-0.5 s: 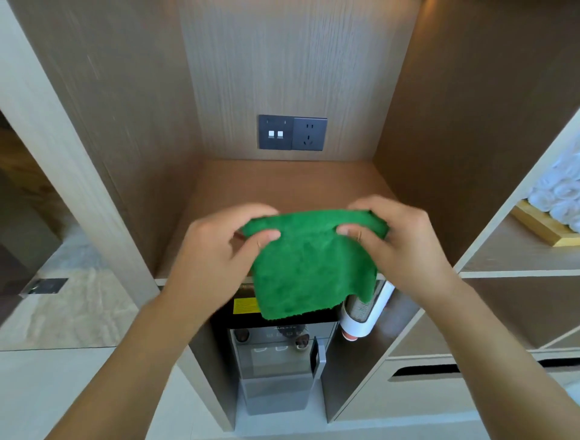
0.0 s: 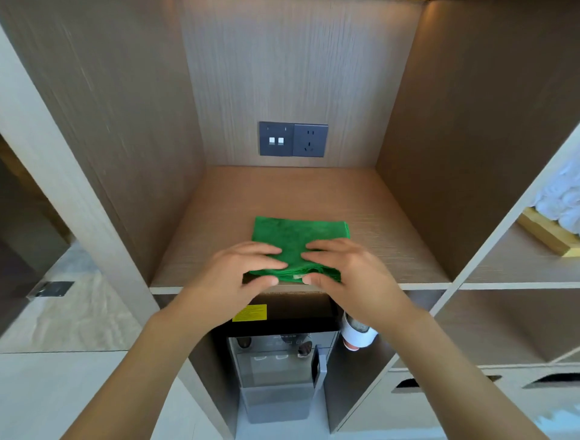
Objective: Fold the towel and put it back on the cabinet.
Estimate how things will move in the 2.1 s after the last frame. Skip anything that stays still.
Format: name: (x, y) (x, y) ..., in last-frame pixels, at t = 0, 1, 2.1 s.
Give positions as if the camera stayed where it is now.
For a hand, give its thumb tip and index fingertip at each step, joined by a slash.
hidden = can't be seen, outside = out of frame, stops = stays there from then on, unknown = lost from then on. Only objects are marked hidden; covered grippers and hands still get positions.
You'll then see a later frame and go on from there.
green towel: (300, 248) (347, 197) (358, 172)
left hand: (276, 277)/(287, 261) (321, 224)/(327, 209) (344, 204)/(340, 184)
right hand: (306, 275)/(302, 255) (357, 224)/(346, 214) (352, 202)/(357, 182)

